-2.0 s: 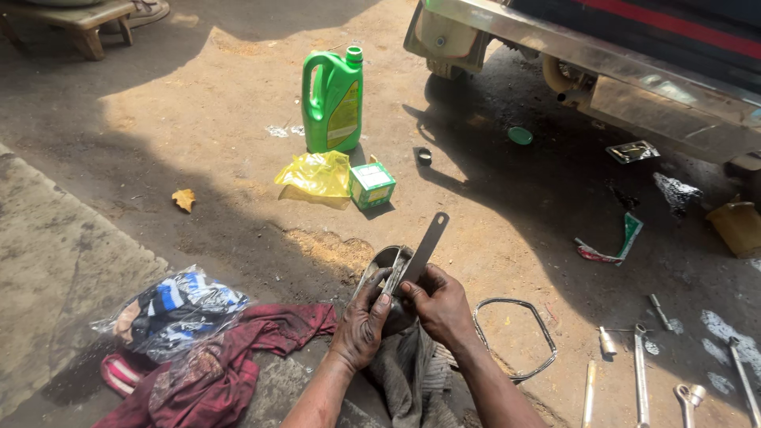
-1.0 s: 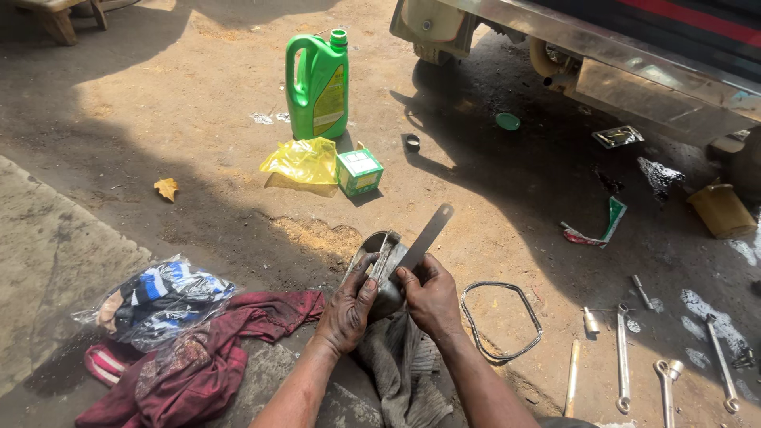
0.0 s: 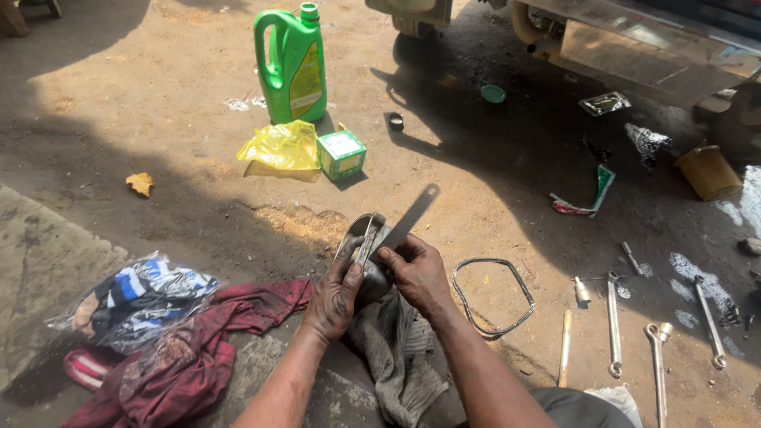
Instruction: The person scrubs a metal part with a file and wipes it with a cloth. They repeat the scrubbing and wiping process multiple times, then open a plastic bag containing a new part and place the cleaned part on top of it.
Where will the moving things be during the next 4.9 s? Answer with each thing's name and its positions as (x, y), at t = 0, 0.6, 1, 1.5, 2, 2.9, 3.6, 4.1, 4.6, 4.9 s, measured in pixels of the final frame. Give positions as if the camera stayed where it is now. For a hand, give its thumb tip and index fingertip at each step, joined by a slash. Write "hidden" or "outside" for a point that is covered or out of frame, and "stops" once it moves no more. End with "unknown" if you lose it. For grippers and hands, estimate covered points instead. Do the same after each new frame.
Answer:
silver metal engine cover: (366, 254) (362, 261) (360, 259) (356, 257) (348, 254) (339, 254) (355, 259) (339, 248) (356, 253) (351, 242)
flat metal file blade: (405, 221) (400, 225) (405, 219) (388, 213) (392, 221) (358, 207) (423, 269) stops
grey knitted rag: (396, 351) (396, 351) (396, 351) (396, 351) (396, 351) (396, 351) (384, 345) (387, 298) (377, 323) (359, 280)
left hand: (360, 266)/(358, 239) (360, 268)/(355, 239) (359, 270)/(358, 242) (361, 268)/(357, 240) (360, 268)/(356, 240) (361, 267)/(356, 239) (361, 269)/(357, 240) (369, 267)/(370, 268) (355, 262)/(356, 252) (351, 270)/(360, 249)
right hand: (377, 254)/(375, 247) (383, 256)/(381, 250) (383, 251)/(383, 248) (378, 254)/(378, 245) (380, 253)/(379, 254) (374, 252)/(368, 253) (389, 356)/(414, 364) (388, 289)/(372, 250) (408, 293)/(388, 290) (369, 300)/(357, 265)

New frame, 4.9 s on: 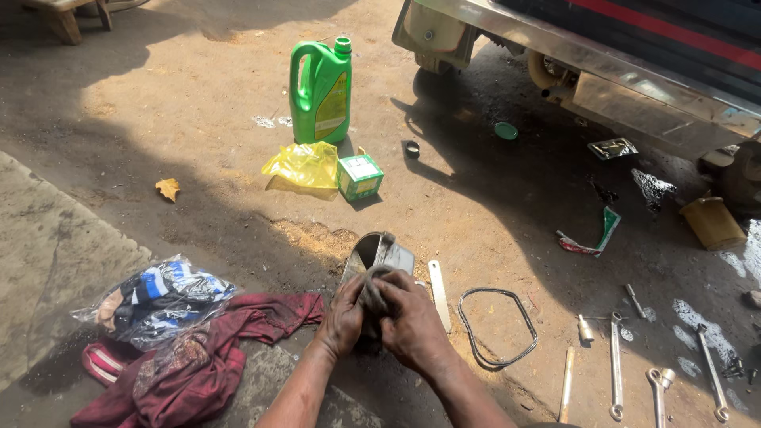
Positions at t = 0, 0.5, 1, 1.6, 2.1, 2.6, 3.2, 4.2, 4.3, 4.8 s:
silver metal engine cover: (379, 262) (386, 274) (401, 267) (397, 279) (413, 282) (422, 300) stops
grey knitted rag: (377, 300) (389, 357) (384, 338) (414, 388) (405, 388) stops
clear plastic bag of rags: (158, 303) (158, 303) (158, 303) (158, 303) (158, 315) (231, 269) (377, 261) (378, 270) (364, 277) (347, 300)
blue striped cloth: (170, 285) (170, 285) (170, 285) (170, 285) (210, 274) (247, 263) (379, 241) (388, 252) (374, 257) (358, 269)
left hand: (366, 290)/(375, 272) (369, 301)/(369, 288) (364, 304)/(372, 296) (375, 307)/(372, 292) (225, 291)/(203, 269) (252, 283)/(238, 275) (336, 219)/(329, 219) (364, 263)/(362, 265) (332, 244)/(334, 249) (350, 258)/(343, 259)
right hand: (383, 320)/(373, 286) (401, 334)/(414, 342) (388, 297)/(395, 306) (386, 348)/(428, 318) (399, 314)/(422, 278) (428, 291)/(455, 267) (378, 285)/(380, 263) (377, 268)/(379, 258) (368, 285)/(364, 266) (376, 282)/(404, 254)

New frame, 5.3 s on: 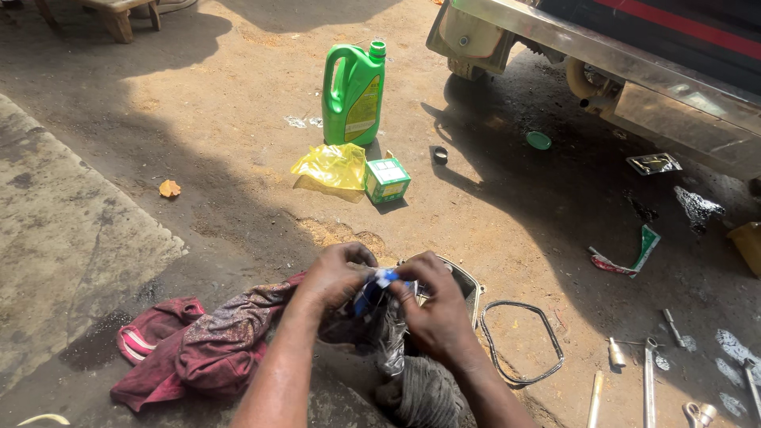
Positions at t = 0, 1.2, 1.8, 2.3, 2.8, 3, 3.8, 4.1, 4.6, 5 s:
silver metal engine cover: (463, 291) (463, 291) (463, 291) (440, 301) (478, 287) (478, 278) (424, 259) (382, 233) (392, 233) (373, 234)
clear plastic bag of rags: (378, 319) (320, 300) stops
blue striped cloth: (379, 289) (449, 245) (417, 262) (577, 280) (661, 268) (496, 283) (456, 271) (438, 304) (388, 307) (409, 287)
left hand: (380, 273)/(374, 266) (457, 268)/(461, 269) (415, 229)/(425, 257) (431, 262)/(415, 262) (453, 281)/(454, 285) (453, 270)/(455, 273) (381, 235)/(382, 270) (294, 224)/(334, 219) (302, 227)/(340, 227) (290, 218)/(323, 212)
right hand: (391, 288)/(394, 286) (496, 224)/(485, 212) (461, 257)/(442, 264) (685, 238)/(660, 232) (752, 305)/(727, 273) (553, 318)/(550, 269) (472, 274)/(466, 254) (473, 264)/(465, 286) (360, 347)/(354, 299) (409, 326)/(409, 278)

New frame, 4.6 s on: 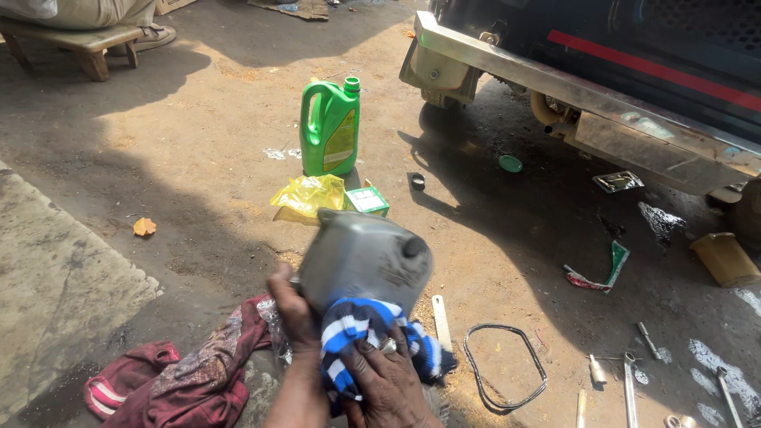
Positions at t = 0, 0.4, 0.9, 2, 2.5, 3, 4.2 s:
silver metal engine cover: (366, 267) (347, 270) (324, 329) (275, 368) (275, 368) (319, 350) (385, 345)
flat metal file blade: (441, 323) (441, 323) (441, 323) (464, 278) (479, 284) (403, 318) (452, 327)
blue striped cloth: (369, 339) (389, 317) (415, 422) (400, 338) (415, 354) (405, 362) (428, 353)
left hand: (278, 264)/(317, 261) (266, 256)/(299, 247) (275, 269)/(305, 286) (407, 312)/(413, 312) (417, 331)/(401, 315) (318, 400)/(313, 291) (376, 386)/(397, 305)
right hand: (341, 385)/(333, 335) (388, 359)/(387, 310) (442, 323)/(452, 330) (448, 296)/(441, 292) (456, 287)/(460, 284) (396, 317)/(401, 319) (448, 330)/(453, 331)

